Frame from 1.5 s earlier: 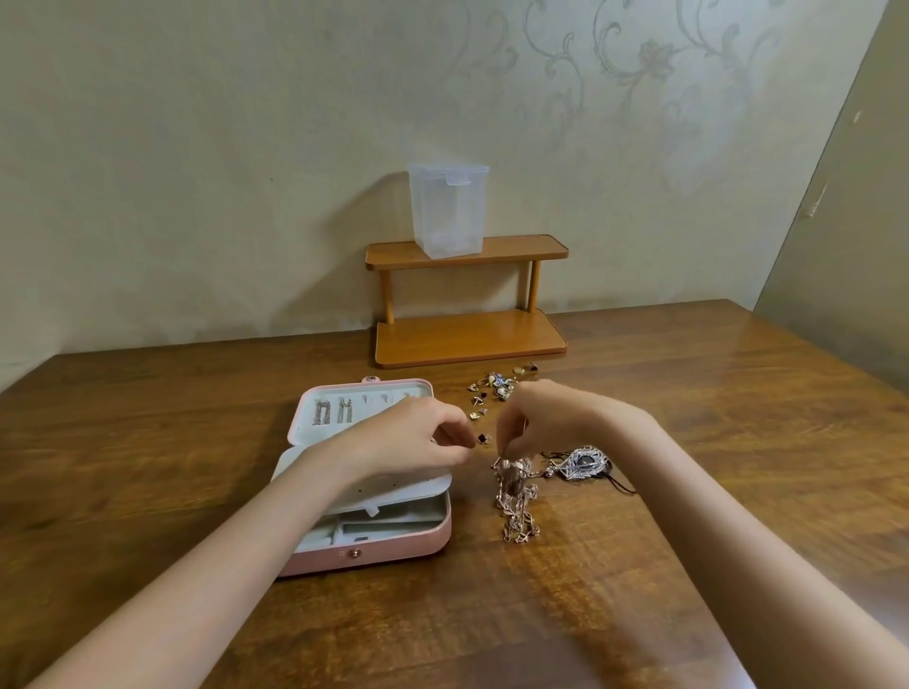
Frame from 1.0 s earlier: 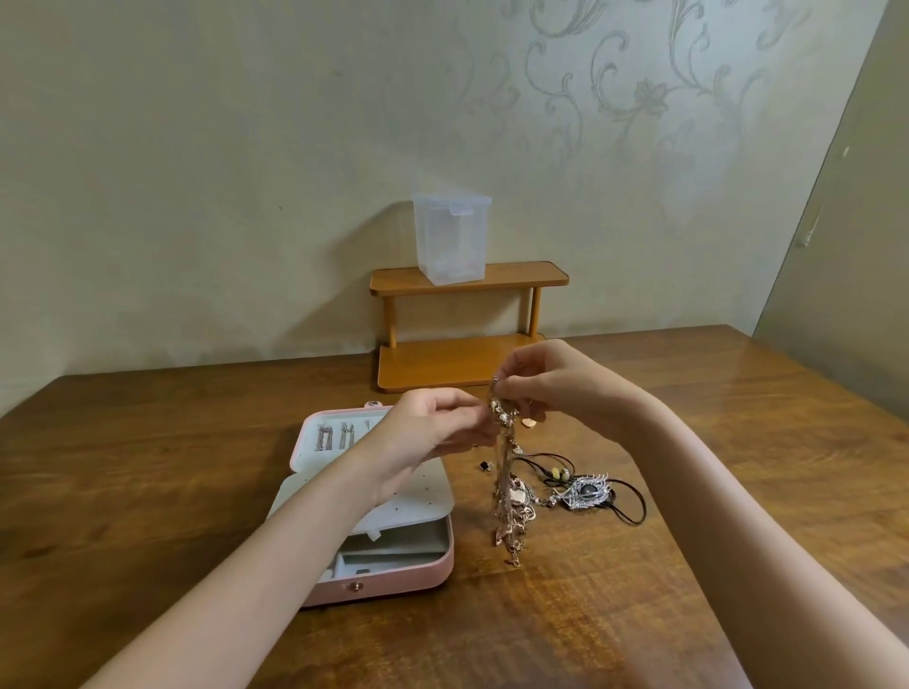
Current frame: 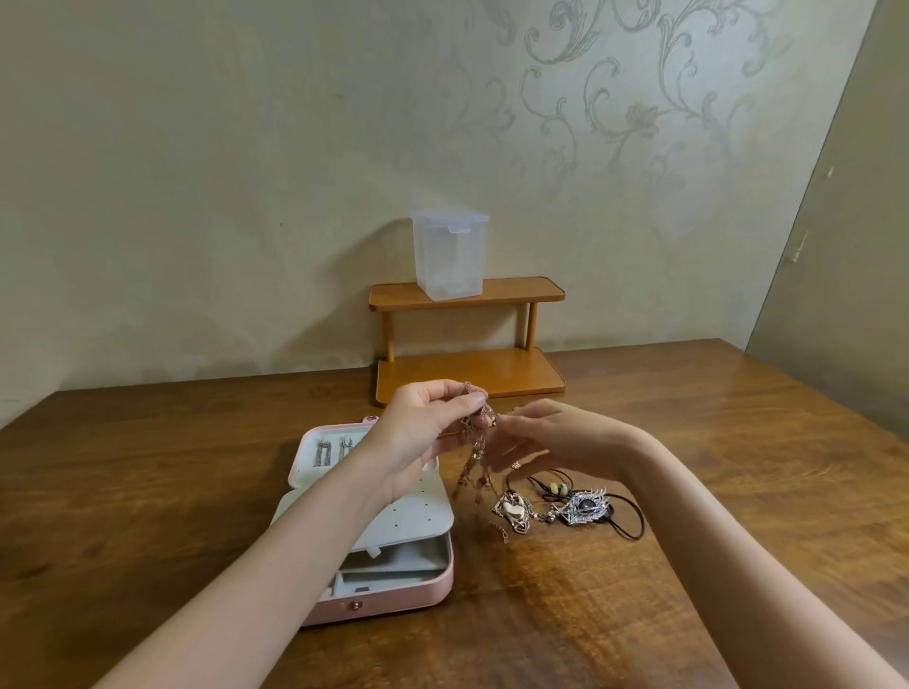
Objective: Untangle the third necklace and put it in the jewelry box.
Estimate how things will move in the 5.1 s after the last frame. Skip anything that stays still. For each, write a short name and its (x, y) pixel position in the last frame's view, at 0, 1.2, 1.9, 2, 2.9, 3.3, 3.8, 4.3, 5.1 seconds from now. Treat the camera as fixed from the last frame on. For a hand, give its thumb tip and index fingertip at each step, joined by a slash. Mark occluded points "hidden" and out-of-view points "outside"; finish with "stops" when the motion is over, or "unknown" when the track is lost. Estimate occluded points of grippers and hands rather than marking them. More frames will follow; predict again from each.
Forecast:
tangled bunch of rose-gold chains: (477, 443) (478, 422) (464, 406) (465, 405) (461, 417) (471, 418) (458, 415) (481, 510) (482, 517)
thin necklace with dark pendant: hidden hidden hidden hidden hidden hidden (503, 405) (533, 373) (484, 363)
left hand: (484, 398)/(490, 395) (475, 362)/(478, 359) (452, 351)/(452, 348) (451, 353)/(451, 350) (460, 365)/(466, 363) (469, 363)/(472, 362) (464, 371)/(465, 372) (498, 453)/(501, 464) (482, 377)/(486, 354)
right hand: (493, 422)/(483, 457) (484, 483)/(474, 462) (488, 443)/(478, 445) (494, 445)/(484, 445) (514, 424)/(507, 428) (490, 417)/(484, 418) (514, 389)/(509, 399) (542, 324)/(531, 333) (495, 322)/(492, 344)

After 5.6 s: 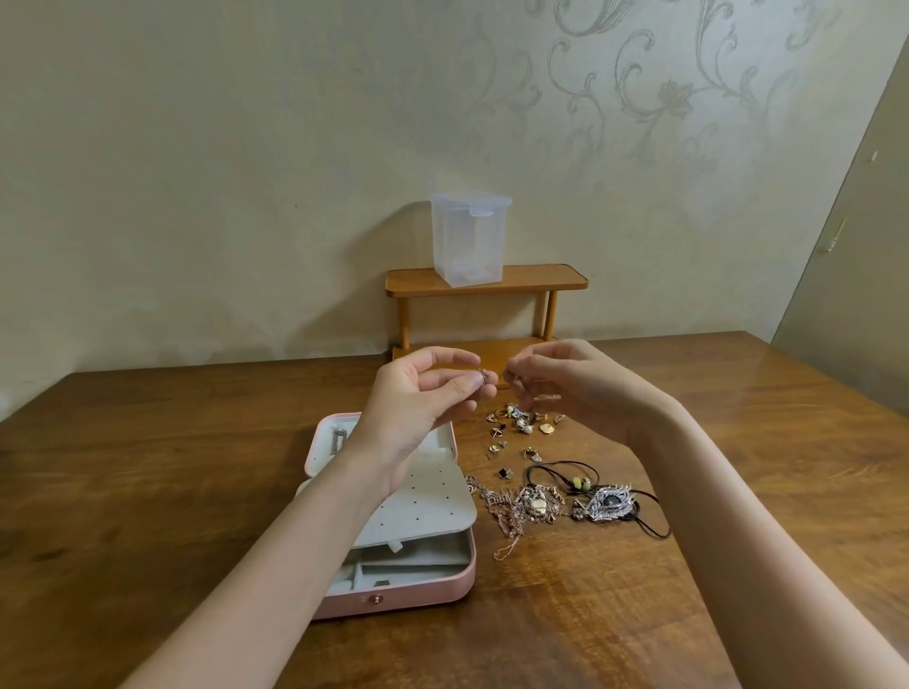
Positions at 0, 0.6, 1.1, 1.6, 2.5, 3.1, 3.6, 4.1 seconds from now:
thin necklace with dark pendant: (496, 386) (488, 420) (485, 430) (514, 446) (510, 441) (511, 456) (510, 456) (500, 444)
left hand: (483, 374)/(481, 357) (492, 383)/(490, 372) (502, 394)/(494, 379) (516, 401)/(519, 390) (512, 384)/(505, 374) (522, 406)/(506, 362) (513, 411)/(491, 376) (506, 400)/(499, 396)
right hand: (504, 367)/(500, 386) (490, 386)/(491, 387) (500, 397)/(504, 400) (496, 409)/(518, 413) (511, 400)/(503, 364) (501, 421)/(493, 385) (505, 428)/(493, 396) (493, 420)/(489, 390)

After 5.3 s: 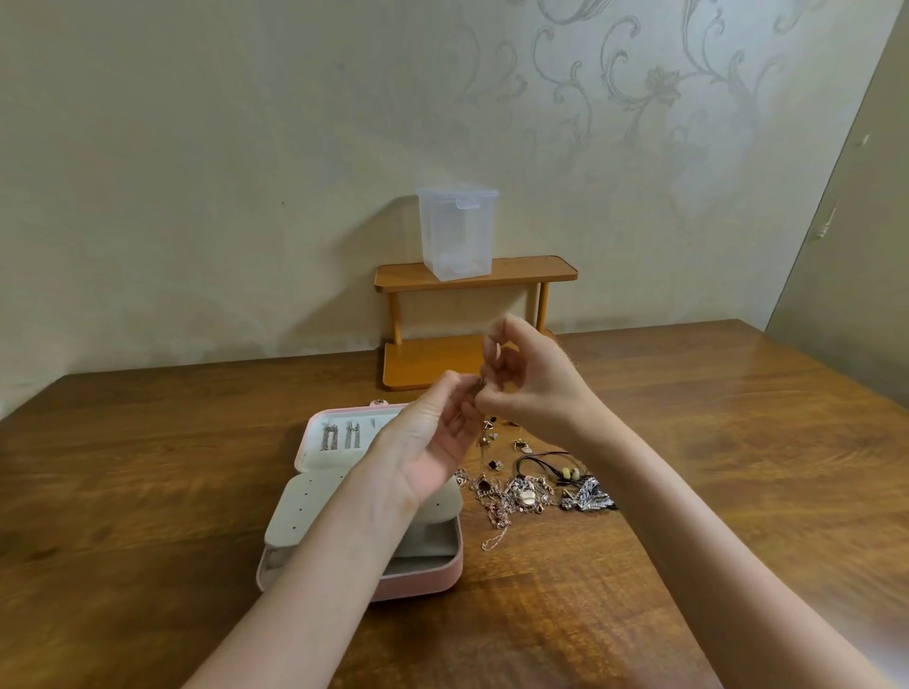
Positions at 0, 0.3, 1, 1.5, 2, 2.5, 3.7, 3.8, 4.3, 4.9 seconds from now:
thin necklace with dark pendant: (481, 445) (473, 418) (470, 433) (470, 433) (472, 428) (479, 430) (477, 434) (467, 426) (460, 419) (472, 403)
left hand: (484, 376)/(483, 379) (470, 355)/(447, 347) (475, 382)/(468, 367) (469, 389)/(454, 368) (469, 368)/(447, 350) (478, 369)/(464, 347) (451, 374)/(463, 382) (456, 381)/(462, 389) (427, 370)/(427, 374) (416, 352)/(431, 342)
right hand: (480, 393)/(487, 362) (477, 381)/(477, 357) (472, 394)/(478, 359) (474, 398)/(477, 362) (474, 384)/(482, 355) (478, 384)/(482, 366) (472, 397)/(475, 401) (477, 397)/(483, 405) (488, 390)/(503, 407) (506, 360)/(517, 372)

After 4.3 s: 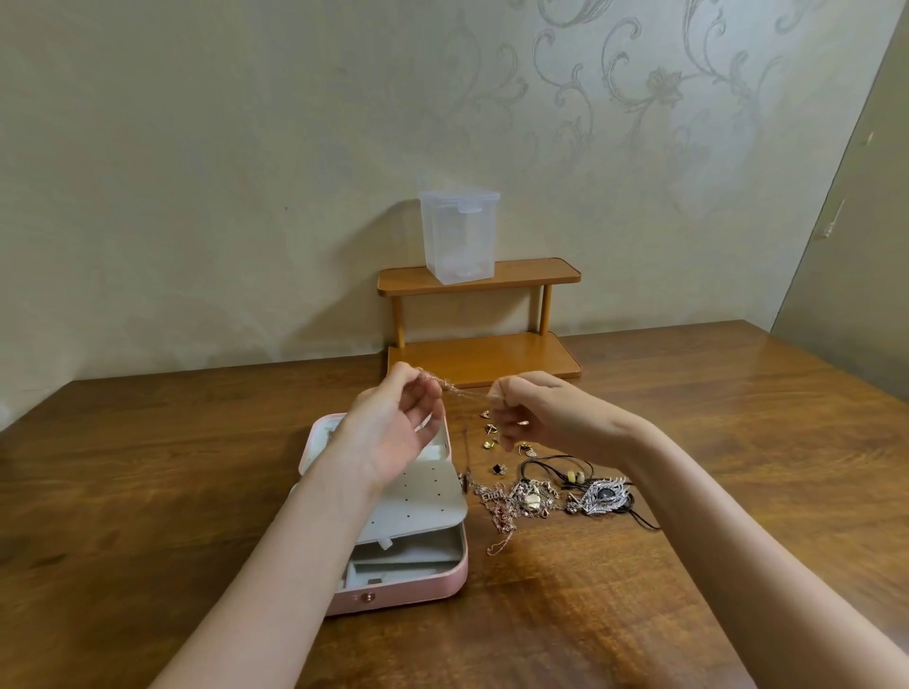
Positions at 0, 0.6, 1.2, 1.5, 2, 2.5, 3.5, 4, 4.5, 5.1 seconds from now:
thin necklace with dark pendant: (464, 423) (475, 407) (450, 418) (474, 422) (452, 389) (466, 364) (497, 360) (492, 367) (488, 371) (478, 399)
left hand: (430, 374)/(430, 378) (419, 356)/(434, 346) (471, 365)/(482, 375) (463, 324)/(474, 337) (417, 295)/(433, 304) (386, 366)/(404, 369) (479, 355)/(486, 346) (473, 350)/(472, 347) (472, 348)/(476, 346) (475, 373)/(479, 375)
right hand: (492, 394)/(507, 411) (510, 364)/(521, 375) (478, 342)/(482, 365) (481, 356)/(473, 370) (457, 398)/(440, 394) (496, 344)/(485, 333) (494, 343)/(480, 346) (482, 353)/(481, 360) (474, 354)/(476, 362) (478, 381)/(475, 391)

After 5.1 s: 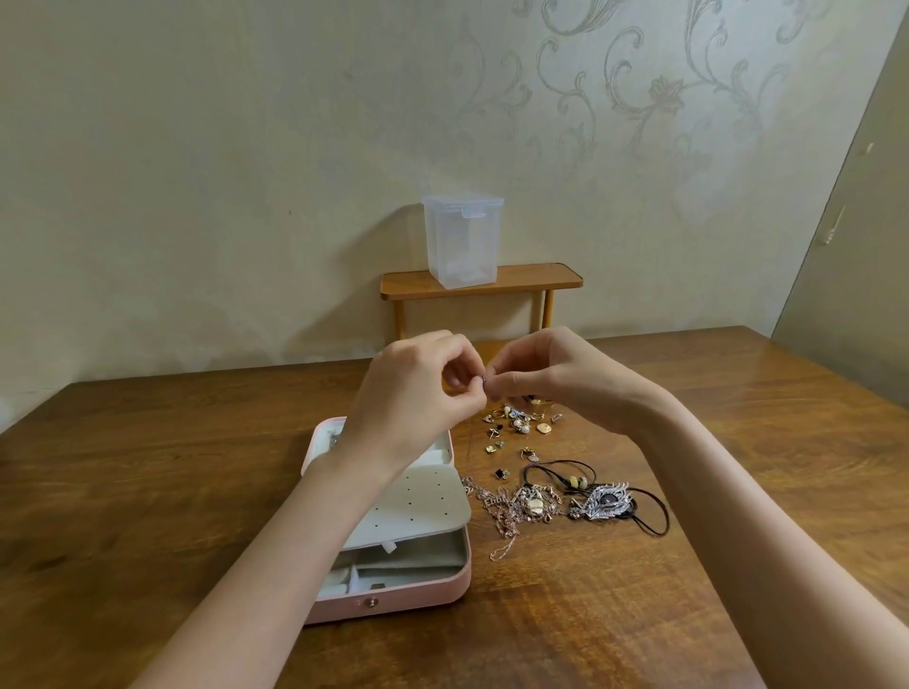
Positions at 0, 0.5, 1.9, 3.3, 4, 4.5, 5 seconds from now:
thin necklace with dark pendant: (483, 403) (475, 436) (473, 430) (472, 441) stops
left hand: (479, 378)/(484, 379) (480, 406)/(479, 400) (472, 398)/(458, 372) (476, 401)/(447, 366) (473, 397)/(456, 353) (470, 403)/(455, 366) (471, 403)/(448, 375)
right hand: (483, 385)/(479, 395) (480, 403)/(476, 411) (473, 402)/(467, 368) (468, 411)/(477, 383) (468, 405)/(461, 359) (474, 412)/(468, 370) (474, 401)/(478, 369)

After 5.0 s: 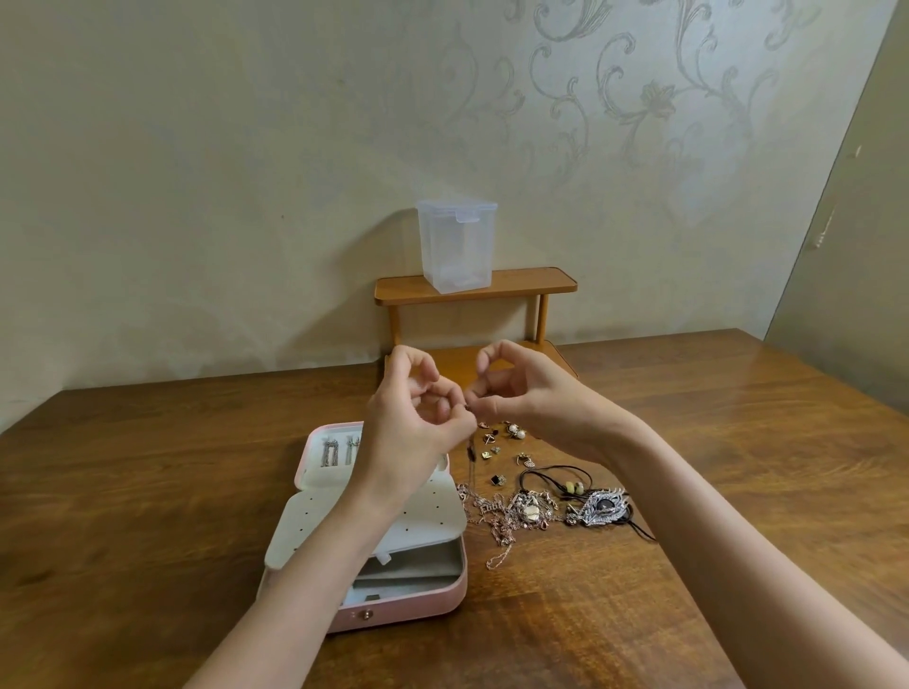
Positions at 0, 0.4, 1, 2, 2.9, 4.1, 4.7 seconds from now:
left hand: (466, 410)/(443, 382) (472, 398)/(450, 371) (475, 404)/(451, 372) (467, 416)/(473, 408) (466, 421)/(469, 426) (453, 400)/(460, 417) (465, 400)/(471, 406)

